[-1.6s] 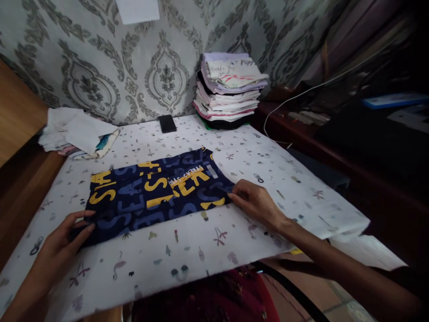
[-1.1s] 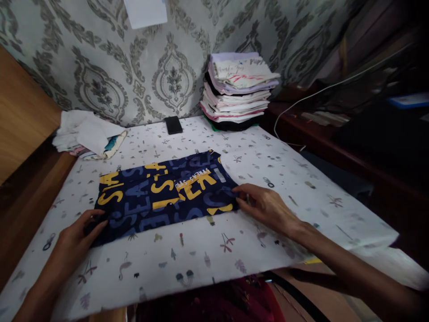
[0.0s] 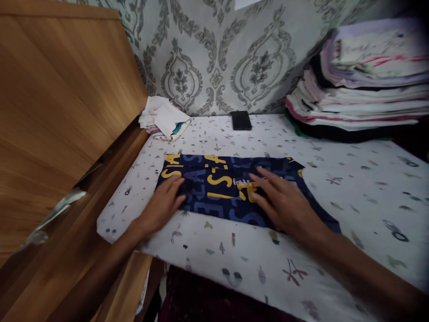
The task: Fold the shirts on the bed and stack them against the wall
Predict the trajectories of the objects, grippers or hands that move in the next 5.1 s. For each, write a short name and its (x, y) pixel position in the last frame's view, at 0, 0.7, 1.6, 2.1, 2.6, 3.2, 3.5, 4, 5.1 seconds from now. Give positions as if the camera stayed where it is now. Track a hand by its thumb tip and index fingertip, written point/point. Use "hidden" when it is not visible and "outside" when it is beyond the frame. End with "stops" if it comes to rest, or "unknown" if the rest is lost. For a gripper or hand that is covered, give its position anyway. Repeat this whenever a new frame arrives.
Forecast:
navy shirt with yellow lettering: (231, 190) (234, 188) (229, 187) (257, 188) (261, 193) (257, 191) (260, 194) (256, 194) (254, 193)
left hand: (182, 196)/(184, 181) (165, 195)/(164, 177) (171, 155)/(167, 154) (215, 140)/(210, 137) (245, 159)/(243, 159) (250, 152)/(247, 152) (248, 185)/(246, 168) (231, 178)/(227, 163) (204, 181)/(197, 172)
right hand: (255, 192)/(250, 176) (244, 200)/(243, 180) (164, 200)/(158, 196) (234, 207)/(237, 202) (263, 220)/(259, 210) (268, 223)/(262, 207) (272, 185)/(260, 174) (234, 168)/(232, 159) (240, 162)/(235, 155)

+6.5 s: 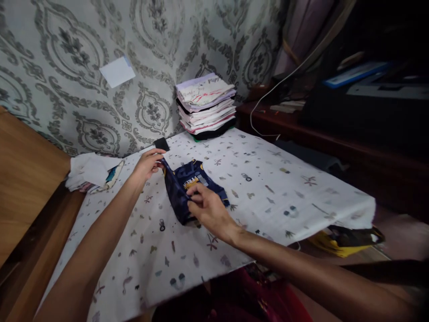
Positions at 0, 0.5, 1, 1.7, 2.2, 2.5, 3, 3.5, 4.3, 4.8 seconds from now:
navy shirt with yellow lettering: (190, 190) (200, 192) (203, 189) (202, 193) (200, 191) (201, 190) (200, 193) (200, 192) (228, 147) (231, 142)
left hand: (166, 157)/(165, 153) (201, 157)/(198, 159) (200, 176)/(201, 167) (201, 185)/(189, 171) (204, 198)/(192, 175) (200, 221)/(189, 193) (183, 223)/(190, 216) (187, 205)/(180, 206) (208, 148)/(203, 144) (212, 141)/(206, 137)
right hand: (189, 204)/(184, 197) (223, 201)/(214, 198) (220, 182)/(214, 181) (189, 174)/(187, 169) (190, 177)/(187, 170) (193, 168)/(189, 167) (187, 170)/(185, 166) (192, 166)/(194, 166) (248, 135)/(249, 134) (250, 129)/(250, 129)

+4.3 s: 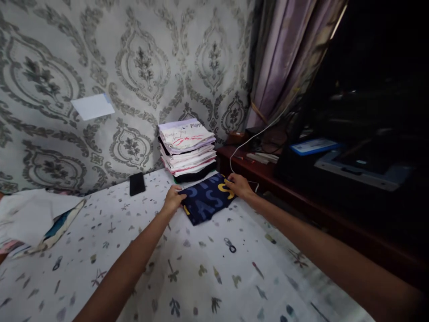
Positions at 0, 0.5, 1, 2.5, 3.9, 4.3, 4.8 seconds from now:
navy shirt with yellow lettering: (207, 197) (211, 187) (216, 185) (204, 190) stops
white T-shirt with black logo: (32, 215) (32, 215) (32, 215) (131, 270) (94, 292) (105, 189) (133, 281)
left hand: (186, 195)/(181, 190) (192, 185)/(185, 179) (172, 208)/(170, 201) (79, 311)/(83, 309) unknown
right hand: (226, 184)/(227, 183) (229, 176)/(229, 175) (206, 194)/(197, 195) (109, 282)/(116, 257) outside/(124, 275) (84, 157)/(101, 155) outside

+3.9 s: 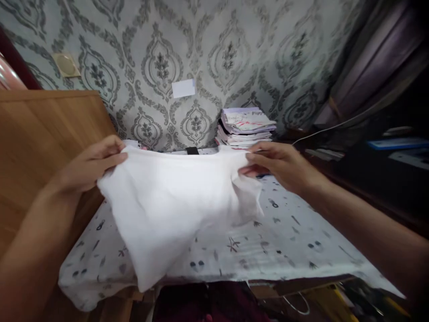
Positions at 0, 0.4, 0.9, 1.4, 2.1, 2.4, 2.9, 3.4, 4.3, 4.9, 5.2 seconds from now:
white T-shirt with black logo: (178, 199) (186, 145) (194, 205) (193, 217) (184, 221) (187, 218) (190, 214) (190, 216) (189, 211) (188, 206) (187, 204)
left hand: (131, 156)/(123, 154) (140, 114)/(130, 114) (152, 217)/(147, 222) (172, 171)/(175, 167) (170, 175)/(173, 177) (161, 175)/(165, 177) (158, 167)/(160, 166) (156, 169)/(154, 171) (154, 171)/(152, 170) (152, 179)/(149, 175) (154, 185)/(148, 183)
right hand: (242, 157)/(248, 157) (245, 103)/(244, 106) (232, 224)/(243, 239) (207, 165)/(209, 165) (197, 191)/(199, 189) (200, 180)/(200, 184) (210, 158)/(206, 155) (211, 170)/(214, 172) (212, 171)/(207, 170) (219, 194)/(215, 189) (222, 223)/(217, 210)

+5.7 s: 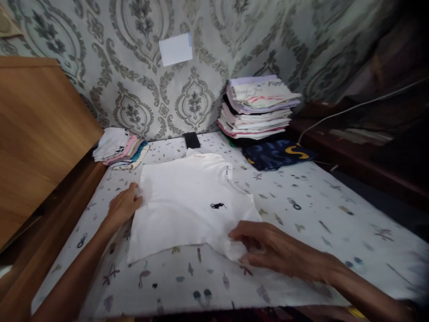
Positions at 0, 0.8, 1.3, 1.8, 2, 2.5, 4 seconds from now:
white T-shirt with black logo: (190, 204) (192, 208) (196, 212) (195, 211) stops
left hand: (141, 197)/(140, 189) (161, 194)/(157, 181) (213, 166)/(223, 166) (214, 169)/(229, 165) (214, 169)/(228, 166) (214, 169)/(229, 164) (216, 171)/(233, 165)
right hand: (240, 253)/(234, 243) (230, 177)/(225, 170) (233, 162)/(231, 164) (234, 166)/(233, 165) (234, 162)/(233, 164) (236, 160)/(233, 163) (239, 173)/(237, 171)

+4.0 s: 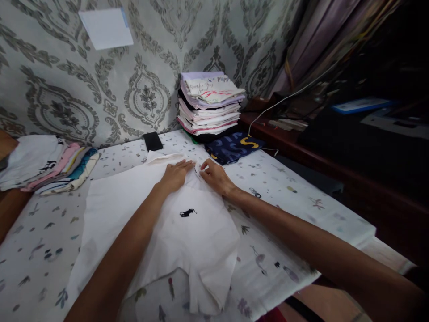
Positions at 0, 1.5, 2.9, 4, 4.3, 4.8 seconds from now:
white T-shirt with black logo: (161, 224) (157, 219) (152, 223) (155, 214) (158, 212) (162, 226)
left hand: (180, 173)/(196, 164) (153, 249)/(162, 231) (73, 303)/(80, 298) (79, 263)/(71, 262) (88, 235)/(92, 220) (93, 192)/(92, 185)
right hand: (202, 172)/(200, 170) (216, 279)/(203, 259) (210, 245)/(204, 241) (111, 283)/(104, 280) outside/(78, 291) (151, 171)/(139, 169)

